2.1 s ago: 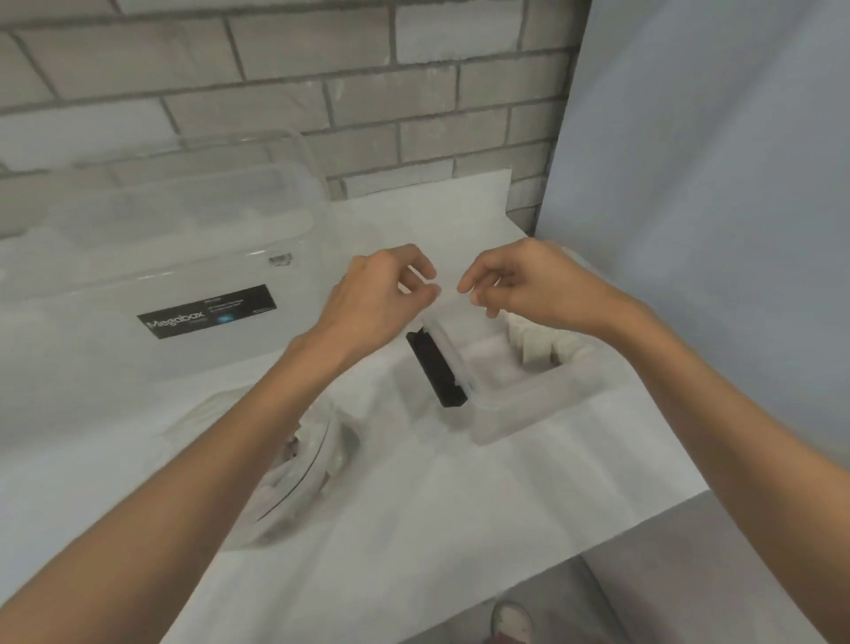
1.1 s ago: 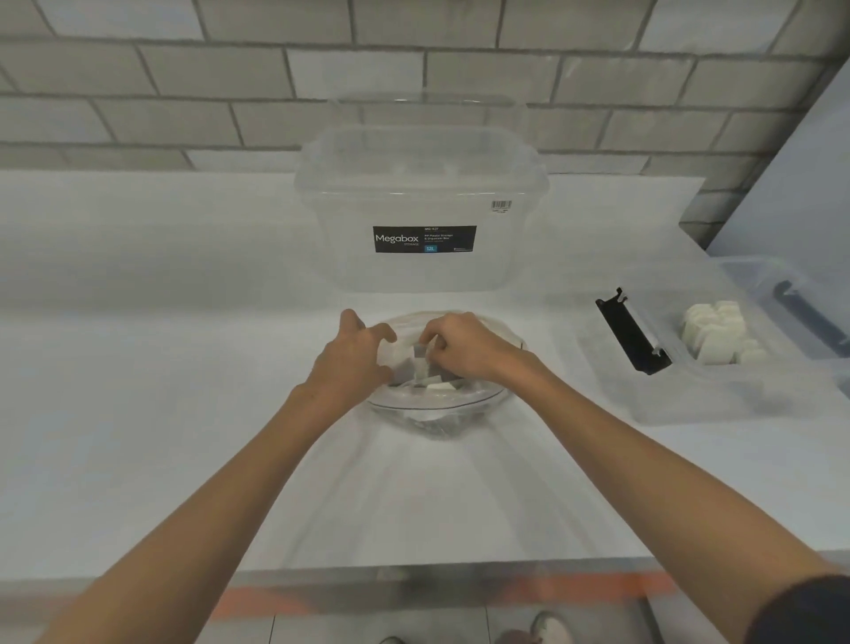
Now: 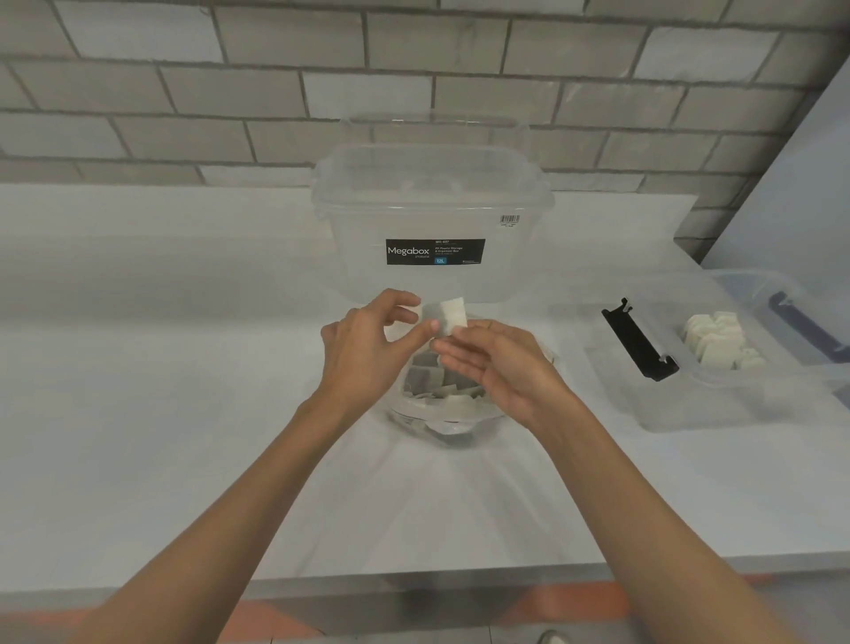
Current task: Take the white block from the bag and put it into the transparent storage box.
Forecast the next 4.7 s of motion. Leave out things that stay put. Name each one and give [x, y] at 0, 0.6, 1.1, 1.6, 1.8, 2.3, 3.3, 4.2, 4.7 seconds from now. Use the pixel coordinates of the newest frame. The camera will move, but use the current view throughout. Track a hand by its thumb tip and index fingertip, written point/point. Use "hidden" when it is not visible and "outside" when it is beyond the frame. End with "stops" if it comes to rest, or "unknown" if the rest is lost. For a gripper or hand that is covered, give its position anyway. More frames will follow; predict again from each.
small white block: [450, 316] [430, 331] [397, 343] [452, 328] [488, 309] [600, 256] [719, 281] [746, 365] [739, 368]
small white block: hidden hidden hidden [466, 286] [500, 269] [632, 248] [725, 363] hidden hidden
left hand: [435, 313]/[423, 305] [435, 320]/[432, 309] [391, 323]/[394, 325] [460, 311]/[452, 312] [488, 291]/[484, 295] [596, 250]/[601, 250] [689, 274]/[695, 276] [721, 361]/[722, 360] [742, 329]/[725, 321]
right hand: [453, 332]/[449, 330] [431, 320]/[438, 311] [429, 368]/[433, 372] [471, 311]/[481, 306] [517, 262]/[518, 258] [649, 216]/[636, 213] [737, 338]/[725, 348] [784, 313]/[777, 320] [790, 307]/[780, 315]

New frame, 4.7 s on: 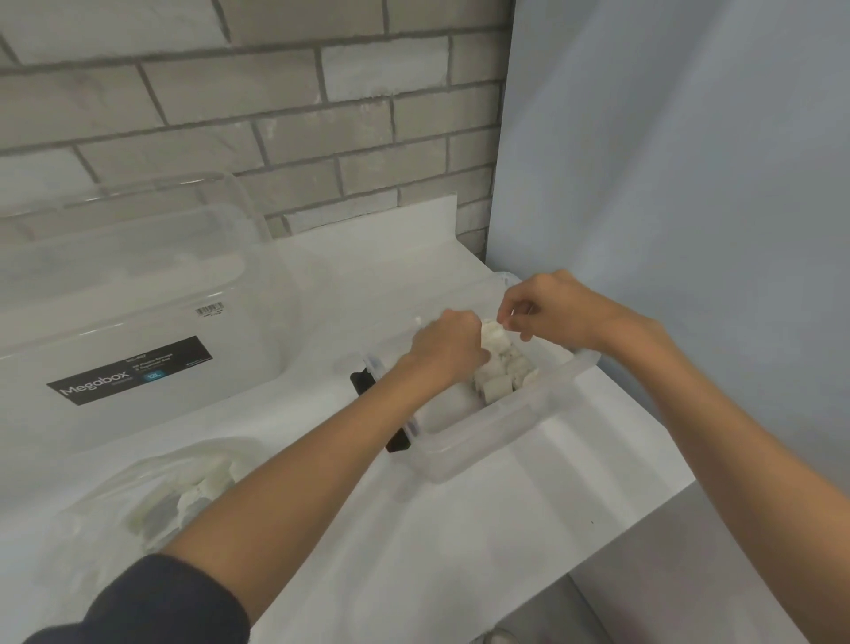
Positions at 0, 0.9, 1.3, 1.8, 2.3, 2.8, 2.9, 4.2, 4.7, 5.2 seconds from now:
small white block: hidden hidden hidden hidden [84, 510] [37, 564] [28, 579] [316, 365] [403, 343] [480, 385]
small white block: hidden hidden hidden hidden hidden hidden hidden [416, 341] [496, 386] hidden
left hand: [485, 348]/[475, 341] [127, 544]/[147, 545] [160, 554]/[158, 526] [164, 553]/[168, 525] [73, 519]/[75, 503] [49, 544]/[47, 538] [48, 554]/[36, 551] [307, 337]/[313, 318] [398, 323]/[401, 321] [466, 372]/[474, 369]
right hand: [510, 319]/[505, 329] [184, 511]/[161, 528] [205, 516]/[195, 516] [187, 543]/[195, 537] [113, 522]/[121, 505] [198, 501]/[170, 493] [202, 508]/[179, 501] [417, 314]/[408, 317] [508, 371]/[497, 378] [512, 369]/[502, 375]

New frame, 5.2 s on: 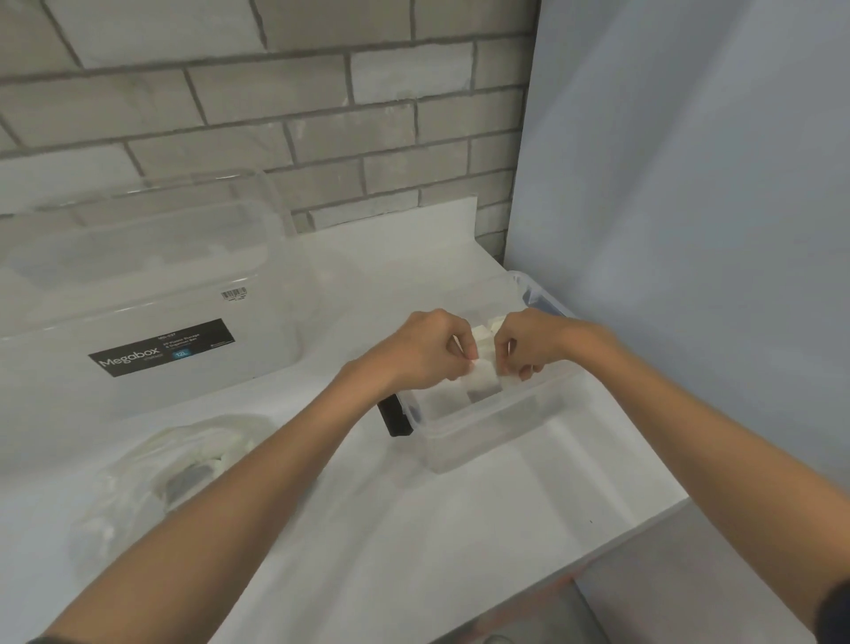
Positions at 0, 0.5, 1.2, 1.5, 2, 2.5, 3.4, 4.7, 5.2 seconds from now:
small white block: hidden hidden hidden hidden hidden hidden hidden [48, 514] [192, 400]
small white block: hidden hidden hidden hidden hidden hidden [192, 465] [123, 434] [236, 345]
left hand: [467, 365]/[474, 362] [499, 374]/[508, 382] [471, 321]/[464, 314] [319, 330]/[318, 328] [155, 508]/[167, 493] [169, 527]/[144, 452] [163, 470]/[175, 477] [60, 475]/[69, 478] [233, 374]/[211, 375]
right hand: [515, 366]/[504, 372] [518, 331]/[513, 337] [509, 305]/[499, 313] [381, 315]/[369, 321] [210, 480]/[183, 478] [218, 493]/[188, 427] [197, 469]/[179, 449] [142, 443]/[136, 441] [234, 331]/[225, 321]

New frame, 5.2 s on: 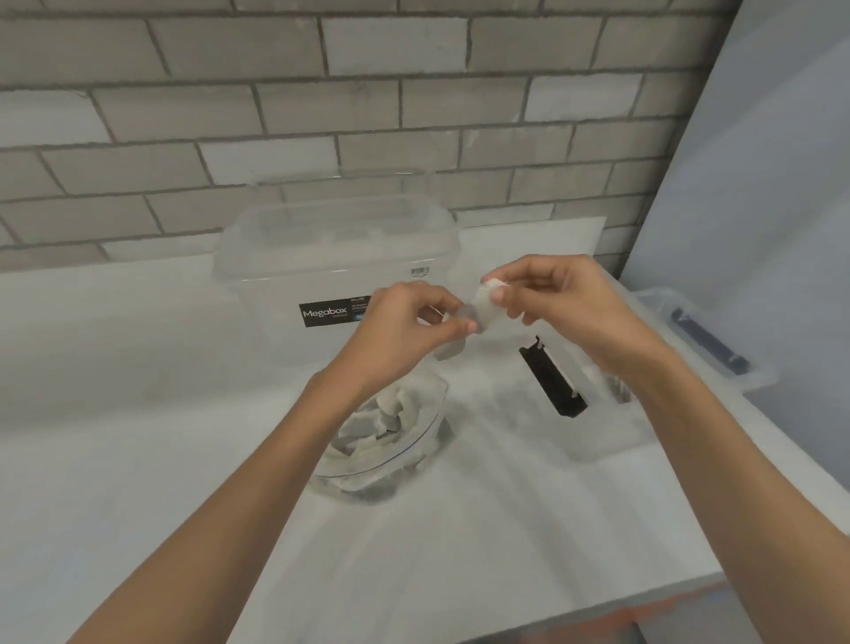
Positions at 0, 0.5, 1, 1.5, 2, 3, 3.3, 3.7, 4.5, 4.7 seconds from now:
small white block: [452, 341] [611, 334] hidden hidden hidden hidden hidden hidden hidden hidden
small white block: [486, 304] [679, 289] [695, 307] [675, 321] [615, 355] [598, 357] stops
left hand: [482, 327]/[478, 322] [622, 307]/[620, 301] [590, 341]/[601, 342] [594, 332]/[601, 326] [601, 282]/[588, 280] [536, 294]/[530, 302] [472, 333]/[470, 336] [354, 407]/[364, 403] [354, 417]/[356, 419] [345, 407]/[352, 410]
right hand: [491, 292]/[483, 283] [684, 275]/[683, 272] [702, 291]/[697, 292] [684, 306]/[675, 307] [624, 332]/[615, 337] [623, 286]/[612, 294] [525, 300]/[518, 310] [380, 404]/[366, 415] [398, 406]/[376, 390] [398, 402]/[382, 386]

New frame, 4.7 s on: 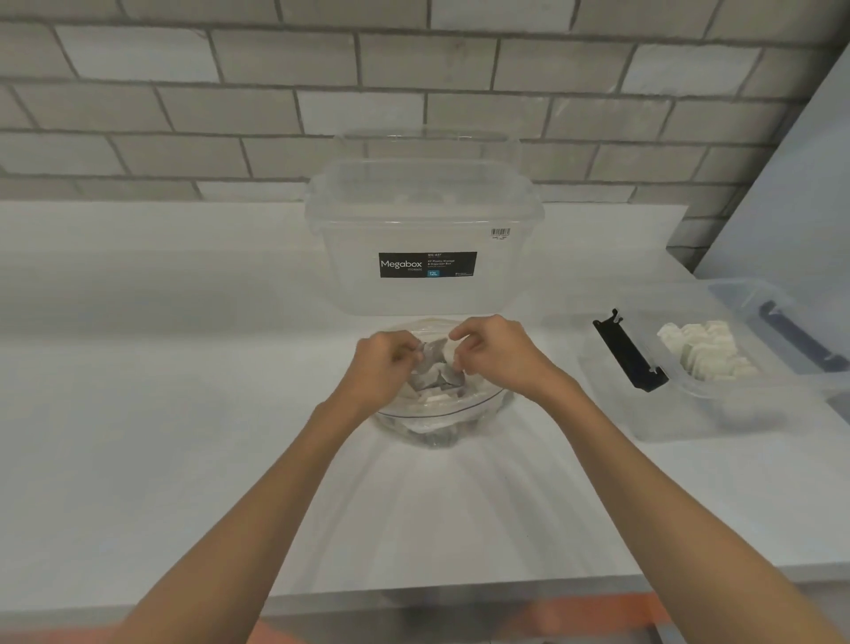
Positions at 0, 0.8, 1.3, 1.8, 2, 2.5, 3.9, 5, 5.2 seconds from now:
small white block: [452, 352] [402, 347] [378, 355] [420, 301] [492, 271] [632, 271] [676, 357] hidden hidden
small white block: hidden hidden hidden [463, 300] [559, 271] [684, 343] hidden hidden hidden
left hand: [415, 354]/[421, 358] [399, 324]/[403, 324] [356, 336]/[364, 337] [400, 278]/[418, 273] [473, 248]/[495, 244] [617, 246]/[637, 244] [665, 337]/[665, 326] [419, 426]/[406, 393] [420, 443]/[393, 389]
right hand: [468, 354]/[452, 339] [448, 346]/[431, 347] [427, 374]/[425, 377] [479, 282]/[469, 284] [575, 247]/[563, 246] [702, 325]/[689, 325] [769, 316]/[750, 316] [468, 411]/[454, 397] [465, 431]/[448, 376]

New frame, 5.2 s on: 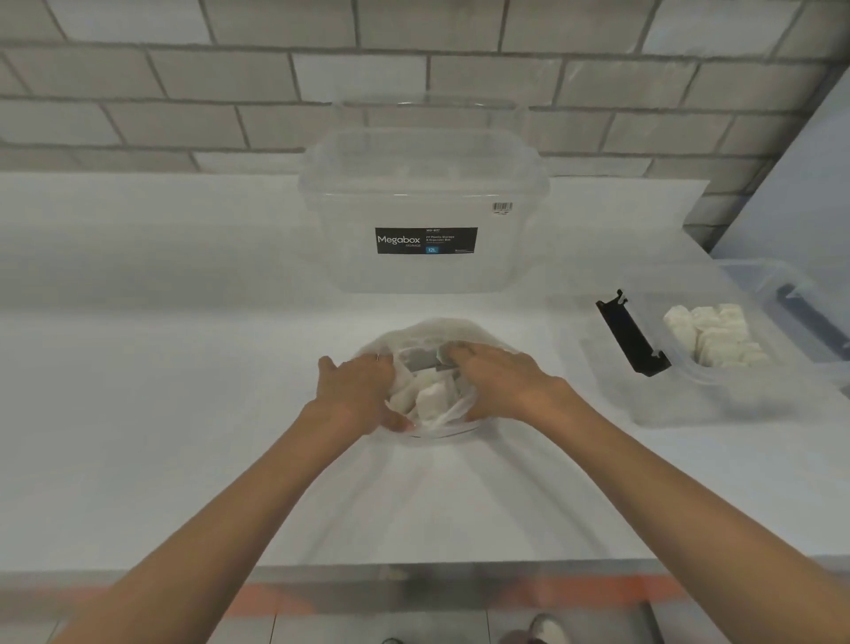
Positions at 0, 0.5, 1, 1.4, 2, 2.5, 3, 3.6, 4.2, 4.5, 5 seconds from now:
small white block: hidden hidden hidden [427, 362] [413, 335] [362, 351] [434, 334] [560, 295] [680, 295] [712, 283] [711, 279]
small white block: hidden hidden hidden hidden hidden hidden [457, 278] [584, 249] [715, 261] [748, 266] [738, 285]
left hand: [413, 423]/[387, 368] [411, 424]/[401, 351] [404, 347]/[414, 335] [388, 350]/[403, 344] [412, 315]/[407, 312] [358, 327]/[360, 323] [449, 306]/[441, 308] [577, 261]/[568, 266] [703, 275]/[684, 280] [743, 272]/[722, 257] [729, 266]/[725, 266]
right hand: [458, 412]/[444, 356] [458, 389]/[422, 359] [432, 342]/[425, 348] [433, 350]/[432, 352] [420, 334]/[422, 324] [429, 381]/[420, 388] [464, 301]/[465, 294] [601, 227]/[596, 216] [721, 229]/[711, 228] [761, 236]/[745, 223] [740, 269]/[730, 261]

